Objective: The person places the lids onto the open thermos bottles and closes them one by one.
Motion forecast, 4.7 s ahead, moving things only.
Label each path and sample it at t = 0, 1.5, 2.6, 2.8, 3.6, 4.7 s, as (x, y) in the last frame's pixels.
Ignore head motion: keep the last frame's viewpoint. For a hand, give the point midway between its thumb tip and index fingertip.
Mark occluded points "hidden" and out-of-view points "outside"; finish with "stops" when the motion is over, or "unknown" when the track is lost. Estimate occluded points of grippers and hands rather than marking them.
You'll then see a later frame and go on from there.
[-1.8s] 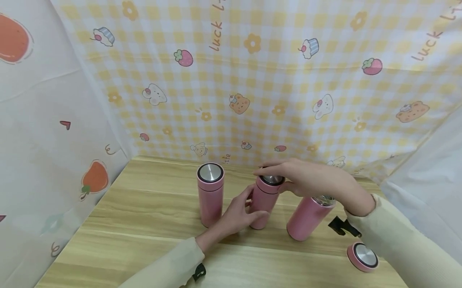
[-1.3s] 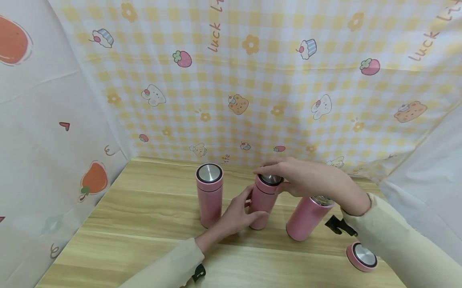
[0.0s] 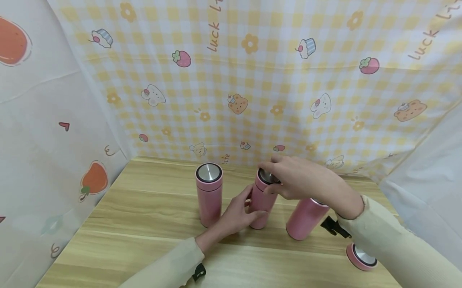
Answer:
left hand: (262, 198) (262, 198) (262, 198) (262, 198) (261, 198) (251, 212)
right hand: (261, 182) (265, 180) (261, 180) (261, 181) (262, 181) (304, 178)

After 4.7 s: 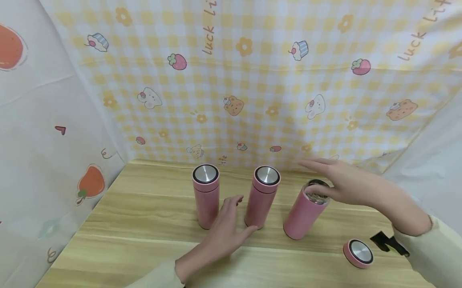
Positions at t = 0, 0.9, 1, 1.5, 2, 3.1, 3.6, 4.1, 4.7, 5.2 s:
pink thermos lid with steel top: (358, 253) (358, 253) (358, 253) (358, 253) (358, 253) (356, 251) (355, 246) (356, 238) (357, 229) (360, 219)
left hand: (247, 212) (271, 238) (275, 233) (291, 217) (302, 211) (309, 210) stops
right hand: (299, 177) (344, 191) (346, 197) (346, 230) (351, 247) (352, 256) (350, 250) (350, 241) (350, 232) (352, 222)

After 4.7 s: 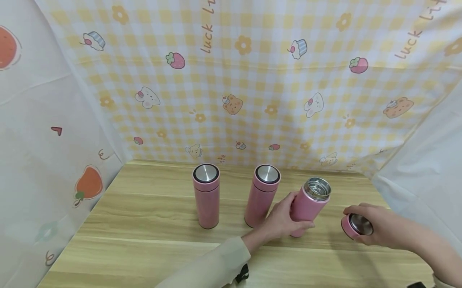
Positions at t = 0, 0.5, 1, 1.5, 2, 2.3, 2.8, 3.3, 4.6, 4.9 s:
pink thermos lid with steel top: (357, 226) (361, 216) (359, 196) (348, 188) (336, 183) (333, 183) (326, 182) (322, 182) (317, 185) (316, 185)
right hand: (349, 229) (352, 219) (348, 200) (336, 191) (325, 188) (321, 187) (316, 187) (312, 186) (307, 190) (310, 193)

